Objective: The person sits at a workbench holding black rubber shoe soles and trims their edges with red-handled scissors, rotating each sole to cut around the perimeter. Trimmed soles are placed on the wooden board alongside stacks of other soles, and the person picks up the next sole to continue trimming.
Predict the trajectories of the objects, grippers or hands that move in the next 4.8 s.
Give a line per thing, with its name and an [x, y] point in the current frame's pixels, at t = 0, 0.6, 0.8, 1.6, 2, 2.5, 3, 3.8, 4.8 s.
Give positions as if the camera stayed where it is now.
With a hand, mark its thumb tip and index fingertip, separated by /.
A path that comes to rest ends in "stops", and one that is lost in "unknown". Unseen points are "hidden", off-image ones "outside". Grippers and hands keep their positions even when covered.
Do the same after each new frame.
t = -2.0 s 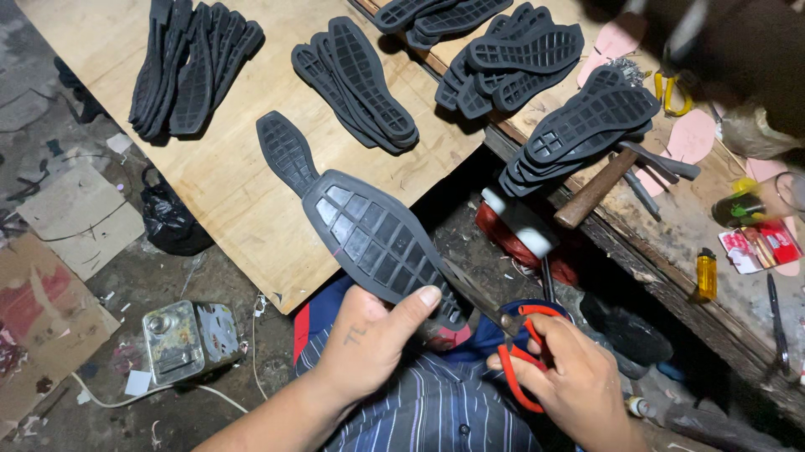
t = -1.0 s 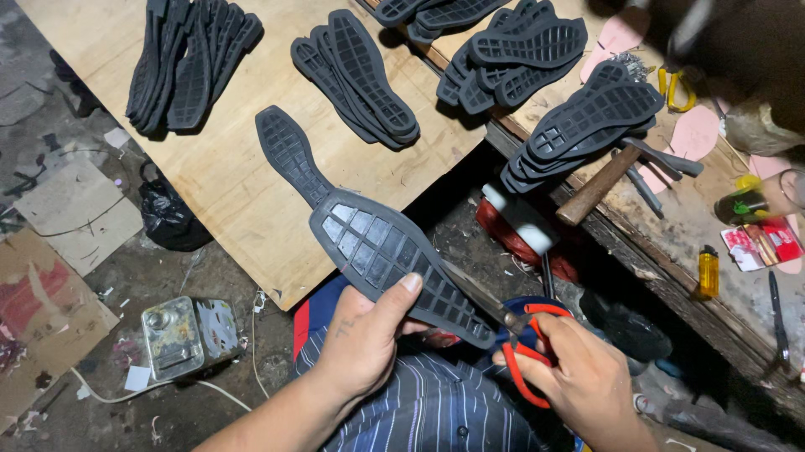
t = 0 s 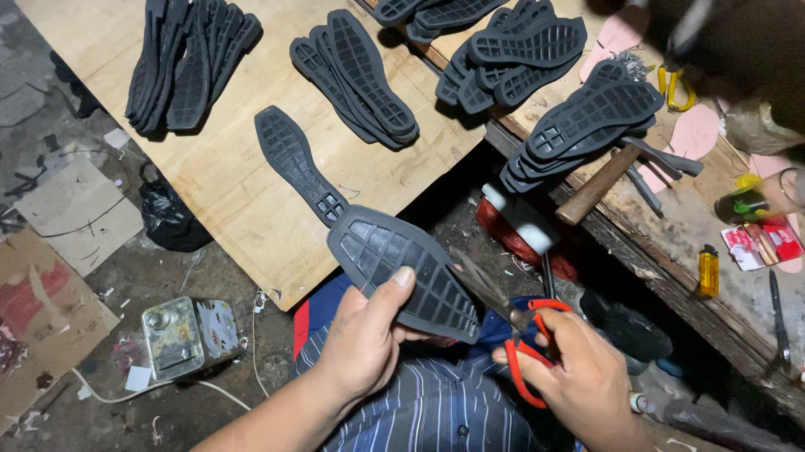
black rubber shoe sole: [413, 279] [429, 290] [430, 289] [429, 296] [433, 303] [442, 314] [485, 296] [348, 240] [357, 245]
red-handled scissors: [518, 321] [513, 324] [515, 324] [519, 344] [518, 343] [521, 351] [573, 294] [513, 340] [511, 346]
left hand: [403, 273]/[436, 276] [418, 286]/[447, 282] [418, 287]/[444, 282] [415, 293]/[437, 278] [422, 305]/[442, 292] [436, 310]/[457, 298] [445, 321]/[456, 269] [369, 261]/[385, 246] [374, 269]/[391, 255]
right hand: [501, 358]/[534, 317] [504, 357]/[525, 320] [503, 358]/[531, 316] [517, 377]/[519, 340] [521, 371]/[516, 336] [514, 374]/[518, 339] [508, 331]/[532, 291] [500, 391]/[520, 328] [488, 386]/[518, 348]

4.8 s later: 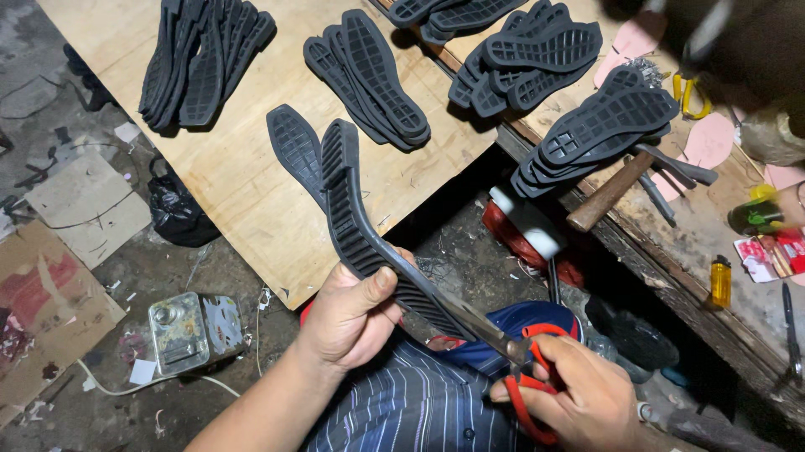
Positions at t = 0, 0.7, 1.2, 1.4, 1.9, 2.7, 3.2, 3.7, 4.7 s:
black rubber shoe sole: [367, 247] [372, 249] [382, 253] [382, 255] [385, 251] [389, 265] [400, 280] [425, 298] [438, 311]
left hand: [384, 272]/[401, 258] [390, 279]/[402, 260] [408, 295]/[421, 278] [409, 294]/[420, 275] [393, 293]/[402, 256] [402, 286]/[408, 268] [409, 293]/[417, 276] [427, 297]/[433, 276] [439, 325]/[452, 299]
right hand: [495, 393]/[526, 355] [496, 396]/[531, 355] [500, 398]/[530, 353] [497, 398]/[526, 350] [507, 398]/[532, 350] [503, 396]/[515, 347] [497, 401]/[510, 350] [501, 383]/[516, 337] [500, 400]/[525, 358]

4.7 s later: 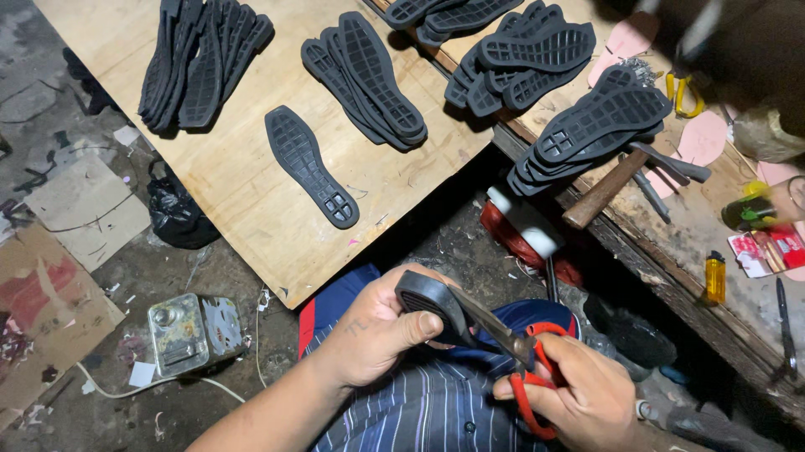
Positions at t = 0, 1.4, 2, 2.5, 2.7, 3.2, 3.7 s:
black rubber shoe sole: [436, 306] [429, 317] [430, 150] [370, 268] [389, 272] [383, 267] [376, 269]
red-handled scissors: [523, 350] [535, 361] [552, 362] [522, 354] [518, 353] [520, 360] [504, 371]
left hand: [437, 320]/[449, 294] [436, 338]/[443, 322] [372, 246]/[354, 205] [408, 299]/[426, 278] [416, 299]/[443, 288] [415, 298]/[444, 287] [400, 302]/[411, 287]
right hand: [499, 395]/[523, 354] [530, 406]/[556, 359] [543, 384]/[549, 337] [492, 398]/[523, 339] [492, 399]/[518, 351] [495, 402]/[527, 351] [482, 417]/[512, 376]

